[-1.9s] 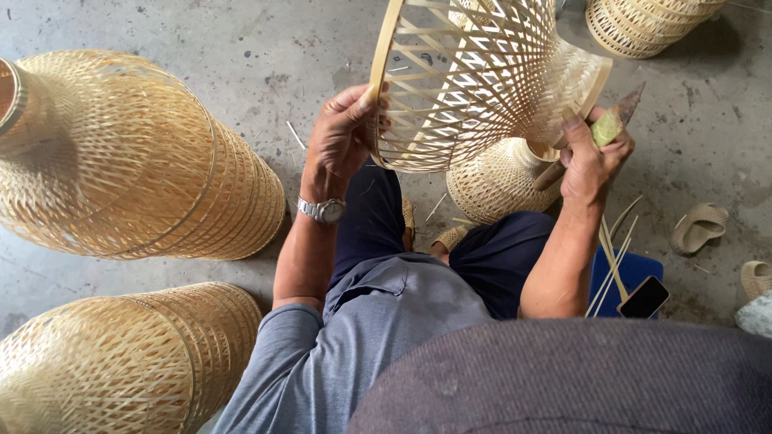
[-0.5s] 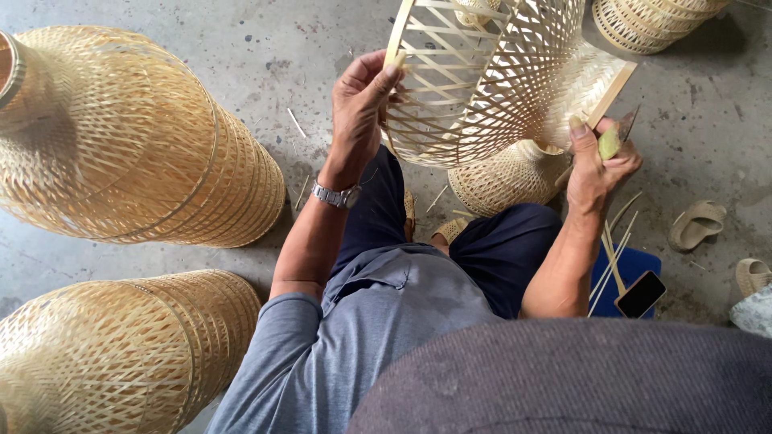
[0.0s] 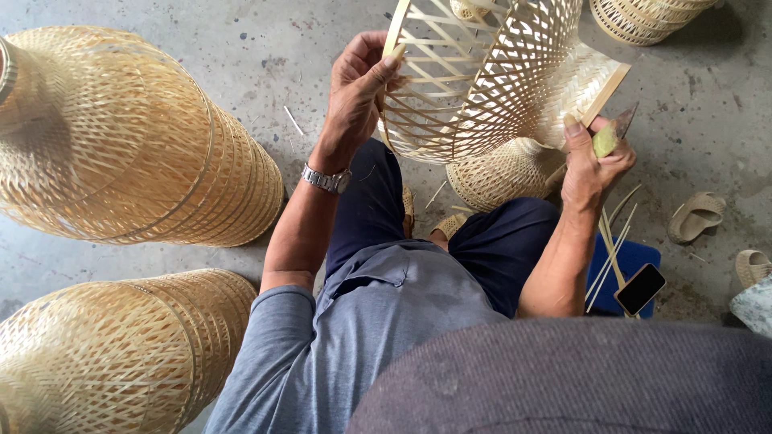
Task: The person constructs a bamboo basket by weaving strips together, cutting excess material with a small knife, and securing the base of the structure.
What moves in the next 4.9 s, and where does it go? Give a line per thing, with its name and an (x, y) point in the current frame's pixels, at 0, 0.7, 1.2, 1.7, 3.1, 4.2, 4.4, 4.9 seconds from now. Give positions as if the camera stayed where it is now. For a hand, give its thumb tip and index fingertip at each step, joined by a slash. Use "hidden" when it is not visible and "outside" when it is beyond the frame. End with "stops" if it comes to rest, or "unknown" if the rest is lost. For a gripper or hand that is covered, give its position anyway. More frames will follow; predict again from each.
open-weave bamboo basket: (495, 75) (496, 75) (491, 70) (488, 75) (508, 66) (493, 17) (487, 21) (481, 28)
wooden-handled knife: (596, 147) (598, 152) (584, 167) (579, 170) (593, 155) (547, 126) (522, 122) (517, 124)
left hand: (391, 57)/(394, 40) (383, 89)/(382, 44) (381, 70)/(392, 49) (379, 74)/(390, 58) (405, 56)/(407, 35) outside (386, 4)/outside (386, 18)/outside
right hand: (570, 118)/(573, 123) (575, 123)/(576, 124) (567, 135)/(569, 131) (558, 138)/(560, 137) (568, 133)/(567, 140) (540, 110)/(531, 74) (488, 94)/(508, 51) (462, 82)/(478, 35)

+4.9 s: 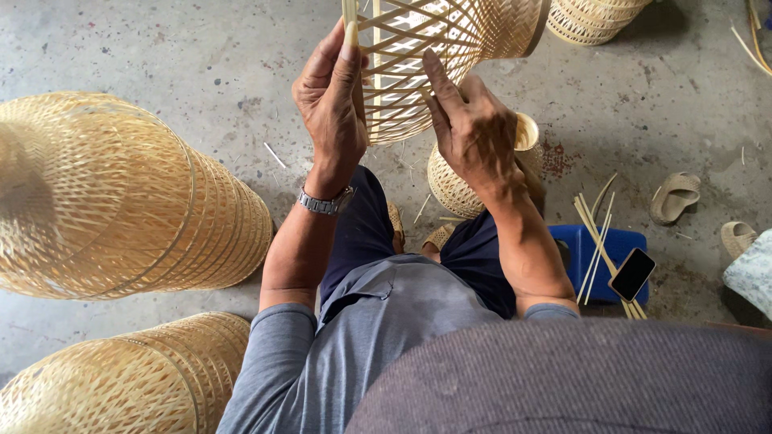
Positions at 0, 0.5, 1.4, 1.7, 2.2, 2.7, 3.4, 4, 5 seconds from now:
open-weave bamboo basket: (434, 51) (426, 52) (405, 38) (408, 40) (403, 46) (419, 51) (408, 51) (430, 58) (442, 57)
wooden-handled knife: (482, 133) (512, 117) (482, 125) (489, 122) (534, 113) (503, 129) (491, 125) (551, 130) (531, 135)
left hand: (345, 53)/(344, 20) (324, 49)/(322, 19) (274, 42)/(272, 9) (276, 41)/(276, 10) (263, 47)/(266, 20) (283, 30)/(291, 5) (269, 50)/(274, 22) (297, 71)/(301, 47) (327, 92)/(328, 69)
right hand: (426, 100)/(432, 57) (493, 74)/(503, 41) (405, 101)/(409, 41) (409, 96)/(373, 76) (495, 79)/(524, 30) (406, 121)/(385, 70) (449, 106)/(463, 50) (520, 84)/(542, 99) (518, 103)/(524, 108)

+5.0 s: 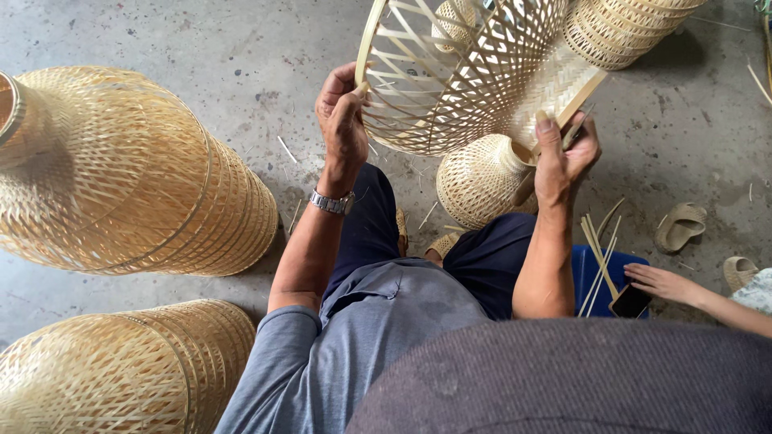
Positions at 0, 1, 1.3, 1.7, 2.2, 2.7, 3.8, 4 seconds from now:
open-weave bamboo basket: (475, 66) (488, 74) (466, 61) (449, 65) (450, 61) (445, 65) (439, 48) (448, 47)
wooden-handled knife: (555, 151) (575, 163) (581, 166) (582, 109) (558, 133) (561, 115) (561, 136) (557, 124)
left hand: (359, 89)/(362, 66) (370, 33)/(375, 13) (366, 17)/outside outside outside (368, 0)/outside (306, 26)/(314, 10) (314, 38)/(320, 21)
right hand: (545, 118)/(550, 123) (560, 137)/(565, 145) (526, 126)/(543, 87) (467, 98)/(467, 32) (448, 118)/(419, 100) (452, 88)/(455, 21) (534, 105)/(549, 108) (527, 93)/(540, 104)

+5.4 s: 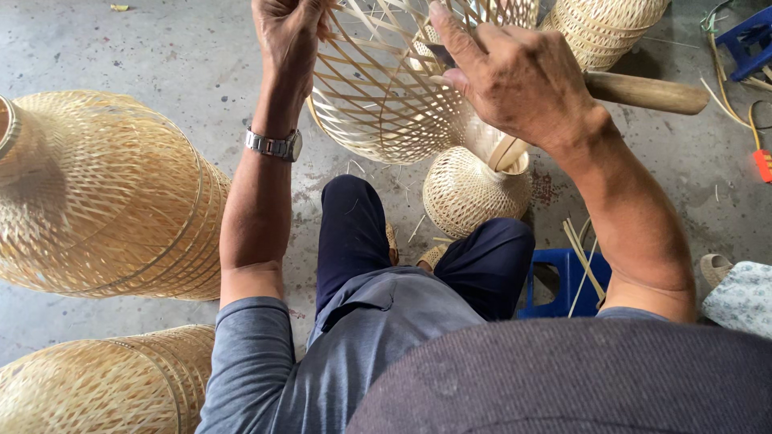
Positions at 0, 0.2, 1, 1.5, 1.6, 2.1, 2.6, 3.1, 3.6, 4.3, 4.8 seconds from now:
open-weave bamboo basket: (416, 72) (418, 76) (419, 78) (418, 63) (426, 64) (463, 67) (477, 75) (470, 76) (476, 90) stops
wooden-handled knife: (569, 81) (566, 82) (570, 95) (569, 166) (538, 169) (551, 117) (567, 134) (545, 148) (558, 155) (549, 163) (553, 167)
left hand: outside/(331, 4) outside/(334, 6) outside/(347, 17) (291, 17)/(298, 3) (299, 26)/(302, 6) (329, 58)/(345, 45) (361, 74)/(369, 52) (354, 87)/(361, 75) (370, 91)/(375, 72) (367, 104)/(375, 83) (367, 107)/(376, 91)
right hand: (444, 80)/(435, 6) (443, 82)/(425, 17) (478, 40)/(463, 9) (579, 113)/(573, 118) (550, 123)/(537, 126) (521, 96)/(532, 108) (543, 110)/(553, 128) (520, 128)/(530, 145) (538, 122)/(548, 143) (533, 137)/(536, 146) (533, 147)/(539, 159)

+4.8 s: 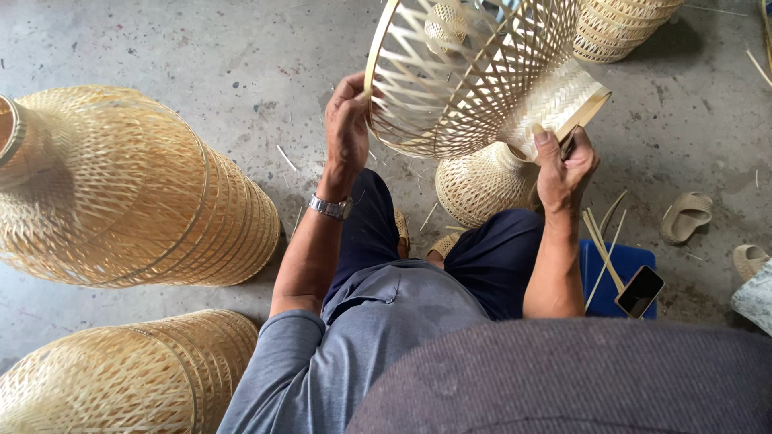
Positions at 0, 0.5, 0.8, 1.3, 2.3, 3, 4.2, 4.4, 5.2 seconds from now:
open-weave bamboo basket: (478, 70) (481, 66) (490, 69) (492, 70) (500, 76) (500, 72) (474, 46) (473, 54) (459, 54)
wooden-handled knife: (562, 152) (556, 166) (563, 158) (573, 160) (586, 163) (573, 171) (636, 96) (627, 91) (682, 85)
left hand: (364, 96)/(373, 78) (373, 81)/(379, 69) (355, 52)/(382, 39) (372, 42)/(389, 27) (390, 60)/(396, 40) (377, 53)/(390, 38) outside outside (328, 21)/outside
right hand: (540, 131)/(547, 144) (553, 124)/(558, 154) (548, 128)/(560, 155) (549, 139)/(559, 156) (563, 138)/(572, 155) (549, 145)/(566, 169) (506, 90)/(521, 11) (494, 94)/(483, 22) (683, 34)/(683, 44)

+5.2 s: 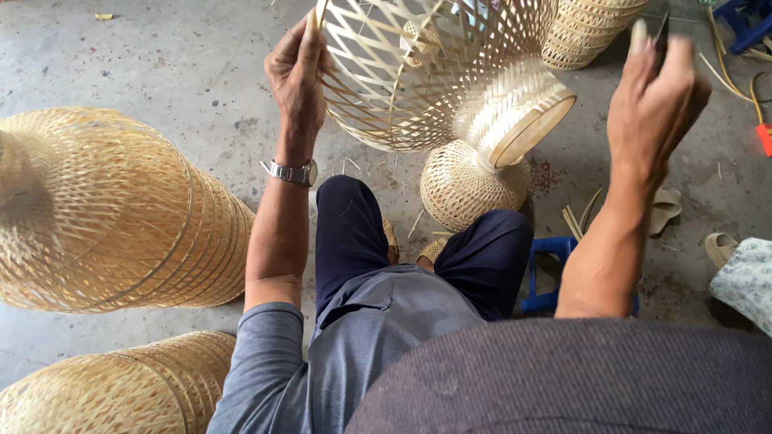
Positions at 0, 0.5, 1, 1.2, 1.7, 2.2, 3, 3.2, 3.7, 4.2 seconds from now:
open-weave bamboo basket: (440, 66) (439, 57) (457, 65) (449, 57) (425, 51) (427, 51) (436, 52) (428, 48) (404, 44) (430, 57)
wooden-handled knife: (651, 90) (539, 137) (560, 127) (601, 148) (567, 85) (576, 74) (501, 134) (491, 157) (515, 165) (532, 98)
left hand: (311, 37)/(315, 15) (313, 82)/(312, 62) (322, 53)/(311, 23) (320, 42)/(312, 14) (325, 25)/outside (331, 24)/outside (328, 30)/(319, 2) (315, 33)/(304, 5) (275, 51)/(267, 25) (312, 91)/(303, 63)
right hand: (649, 43)/(649, 52) (513, 102)/(525, 110) (525, 100)/(536, 104) (563, 106)/(569, 87) (447, 83)/(448, 5) (445, 75)/outside (408, 115)/(385, 102) (409, 153)/(377, 142) (491, 126)/(494, 131) (502, 77)/(511, 88)

